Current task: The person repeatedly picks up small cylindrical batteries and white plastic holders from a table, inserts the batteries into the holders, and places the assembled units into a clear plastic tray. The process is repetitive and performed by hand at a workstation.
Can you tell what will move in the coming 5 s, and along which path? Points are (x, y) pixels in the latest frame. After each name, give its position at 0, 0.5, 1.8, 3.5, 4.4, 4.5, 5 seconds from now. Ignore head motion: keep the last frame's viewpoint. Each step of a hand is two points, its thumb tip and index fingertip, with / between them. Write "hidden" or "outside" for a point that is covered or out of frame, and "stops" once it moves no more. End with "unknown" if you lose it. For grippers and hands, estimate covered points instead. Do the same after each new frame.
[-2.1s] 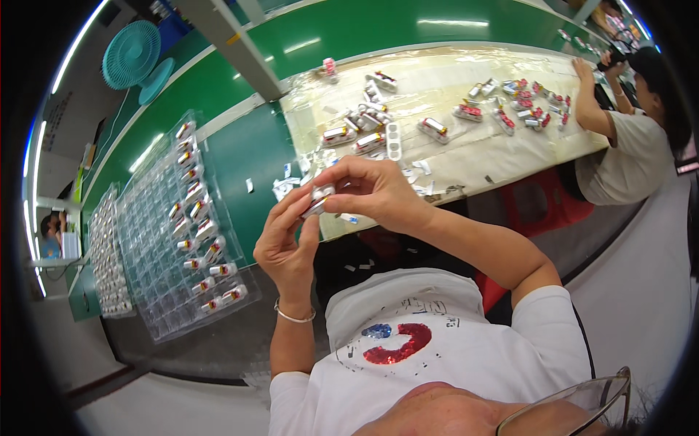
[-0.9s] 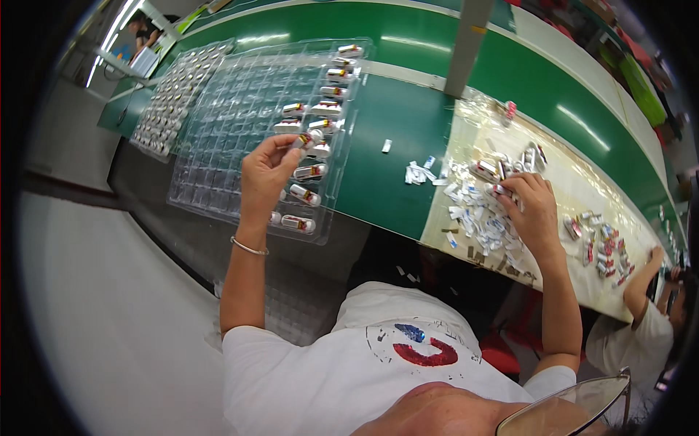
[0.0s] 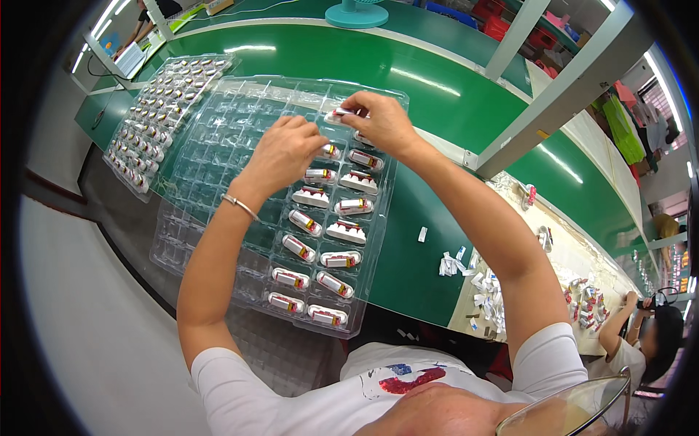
white holder with silver battery: (341, 113) (339, 136) hidden hidden hidden hidden hidden
white holder with silver battery: (546, 238) (546, 238) (550, 230) (328, 108) hidden hidden hidden
white holder with silver battery: (548, 295) (548, 295) (548, 295) (548, 295) (540, 287) (532, 287) (541, 278)
white holder with silver battery: (537, 293) (537, 293) (537, 293) (537, 293) (537, 293) (537, 293) (530, 277)
white holder with silver battery: (525, 259) (525, 259) (525, 259) (525, 259) (525, 259) (527, 264) (496, 215)
white holder with silver battery: hidden hidden hidden (534, 266) (534, 266) (531, 261) (513, 234)
left hand: (319, 151)/(323, 143) (325, 155)/(329, 145) (467, 212)/(463, 197) (323, 106)/(329, 103) (512, 263)/(543, 256) (514, 267)/(540, 261) (496, 230)/(498, 209)
right hand: (340, 121)/(345, 110) (343, 153)/(342, 133) (548, 241)/(548, 225) (567, 266)/(568, 255) (534, 292)/(540, 282) (527, 294)/(535, 284) (527, 273)/(533, 263)

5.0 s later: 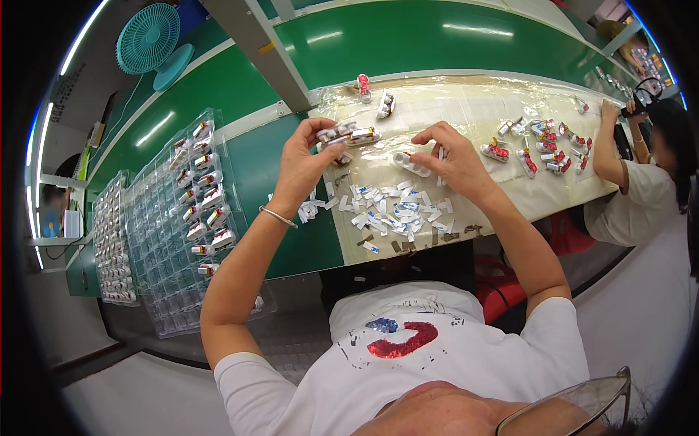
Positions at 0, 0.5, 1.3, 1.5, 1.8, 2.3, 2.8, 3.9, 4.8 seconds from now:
white holder with silver battery: (440, 154) (453, 160) (397, 129) (252, 159) (171, 150) (168, 172) stops
white holder with silver battery: (332, 134) (313, 177) (184, 192) (163, 196) (173, 188) (178, 188) (167, 195) stops
white holder with silver battery: (362, 136) (362, 135) (362, 135) (362, 135) (362, 135) (362, 135) (362, 135) (362, 135) (227, 150)
white holder with silver battery: (386, 105) (386, 105) (386, 105) (386, 105) (386, 105) (386, 105) (386, 105) (386, 105) (355, 127)
white holder with silver battery: (341, 157) (341, 157) (193, 211) (169, 222) (169, 219) (168, 212) (168, 206) (171, 211) (171, 211)
left hand: (341, 146)/(333, 127) (315, 155)/(316, 158) (194, 189)/(201, 184) (169, 205)/(166, 200) (173, 198)/(167, 191) (172, 192)/(174, 186) (157, 186)/(164, 199) (162, 209)/(162, 199) (227, 155)/(224, 141)
right hand: (415, 160)/(418, 144) (444, 152)/(461, 112) (400, 143)/(394, 123) (261, 164)/(247, 151) (179, 157)/(166, 148) (170, 177)/(164, 177) (188, 156)/(184, 150) (422, 99)/(412, 87) (369, 136)/(359, 120)

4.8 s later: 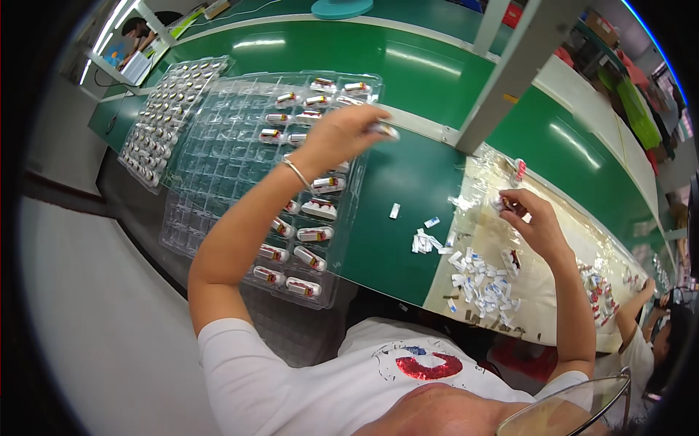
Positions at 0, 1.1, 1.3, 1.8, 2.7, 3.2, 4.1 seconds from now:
white holder with silver battery: (511, 261) (511, 261) (511, 261) (511, 261) (220, 175) (251, 166) hidden
white holder with silver battery: (382, 131) (291, 85) hidden hidden (283, 92) hidden hidden
white holder with silver battery: (506, 204) (263, 153) hidden hidden (262, 157) hidden hidden
white holder with red circuit board: (519, 169) (519, 169) (519, 169) (519, 169) (498, 173) (448, 204) (448, 204)
left hand: (380, 135)/(385, 121) (286, 92)/(292, 80) (317, 110)/(326, 101) (498, 250)/(517, 242) (216, 182)/(224, 164) (244, 171)/(246, 167) (557, 326)/(591, 303)
right hand: (505, 215)/(504, 196) (273, 158)/(272, 150) (333, 172)/(327, 162) (552, 283)/(554, 275) (506, 175)/(501, 158) (527, 251)/(535, 234) (592, 283)/(601, 273)

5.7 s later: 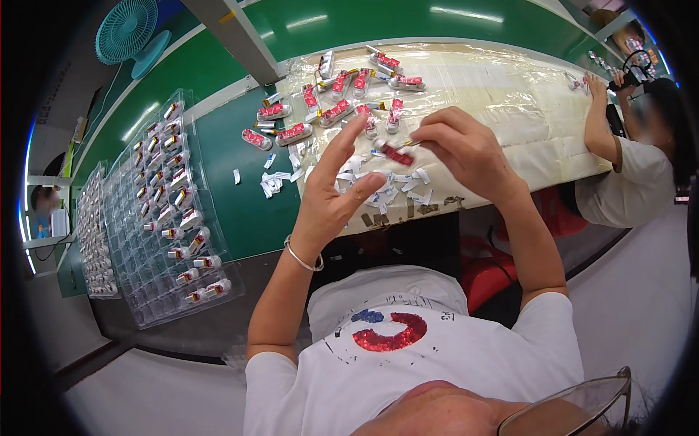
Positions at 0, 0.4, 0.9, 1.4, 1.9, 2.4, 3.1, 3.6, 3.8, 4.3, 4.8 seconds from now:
white holder with red circuit board: (395, 154) (355, 197) (350, 209) (349, 212) (346, 207) (339, 207) (340, 202) (335, 200) (335, 199) (332, 203) (329, 200)
left hand: (380, 177)/(370, 135) (345, 165)/(363, 165) (338, 179)/(355, 183) (344, 183)/(355, 185) (340, 180)/(351, 183) (337, 178)/(346, 180) (332, 174)/(343, 174) (327, 170)/(339, 171) (327, 172)/(338, 172) (326, 175)/(338, 175) (318, 178)/(329, 173)
right hand: (436, 140)/(430, 131) (379, 169)/(366, 159) (371, 183)/(364, 173) (375, 187)/(380, 181) (368, 190)/(375, 182) (367, 186)/(373, 181) (356, 174)/(362, 169) (352, 174)/(353, 167) (356, 163)/(357, 156) (353, 183)/(352, 173) (391, 155)/(379, 152)

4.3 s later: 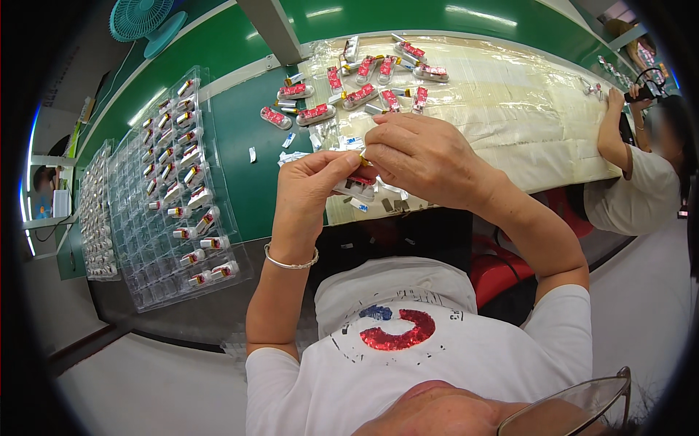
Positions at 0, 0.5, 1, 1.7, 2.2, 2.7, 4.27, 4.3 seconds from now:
white holder with red circuit board: (356, 185) (351, 182) (368, 199) (346, 164) (360, 162) (343, 159) (338, 173) (339, 173)
left hand: (351, 156)/(362, 157) (342, 158)/(353, 155) (351, 165)/(361, 150) (344, 178)/(341, 152) (360, 180)/(360, 152) (342, 175)/(326, 139) (347, 186)/(330, 154) (345, 186)/(327, 155)
right hand: (379, 165)/(380, 155) (418, 140)/(407, 136) (379, 165)/(366, 149) (383, 147)/(375, 133) (396, 127)/(386, 125) (372, 172)/(353, 135) (366, 193)/(347, 164) (364, 195)/(348, 162)

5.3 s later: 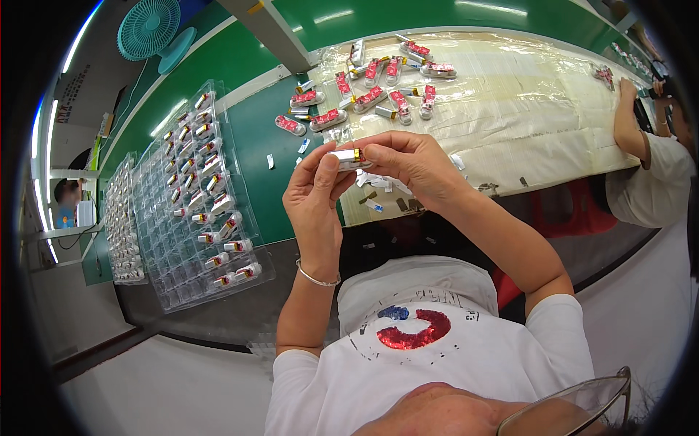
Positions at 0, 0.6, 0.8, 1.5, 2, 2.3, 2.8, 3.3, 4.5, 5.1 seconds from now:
white holder with red circuit board: (347, 159) (348, 167) (351, 173) (160, 257) (184, 229) stops
white holder with red circuit board: (428, 100) (428, 100) (428, 100) (428, 100) (428, 100) (428, 100) (409, 140) (371, 178) (381, 184) (381, 183)
left hand: (326, 159)/(331, 144) (341, 170)/(340, 149) (352, 182)/(344, 159) (188, 239)/(180, 231) (182, 238)/(179, 226) (181, 232)/(171, 215) (404, 149)/(401, 131) (377, 167)/(381, 150) (372, 160)/(377, 160) (373, 159)/(377, 160)
right hand: (366, 152)/(355, 149) (366, 158)/(358, 153) (368, 166)/(360, 155) (375, 167)/(366, 161) (455, 111)/(449, 102) (445, 106)/(430, 89) (425, 153)/(424, 133) (412, 162)/(397, 146) (395, 168)/(402, 165) (395, 168)/(407, 163)

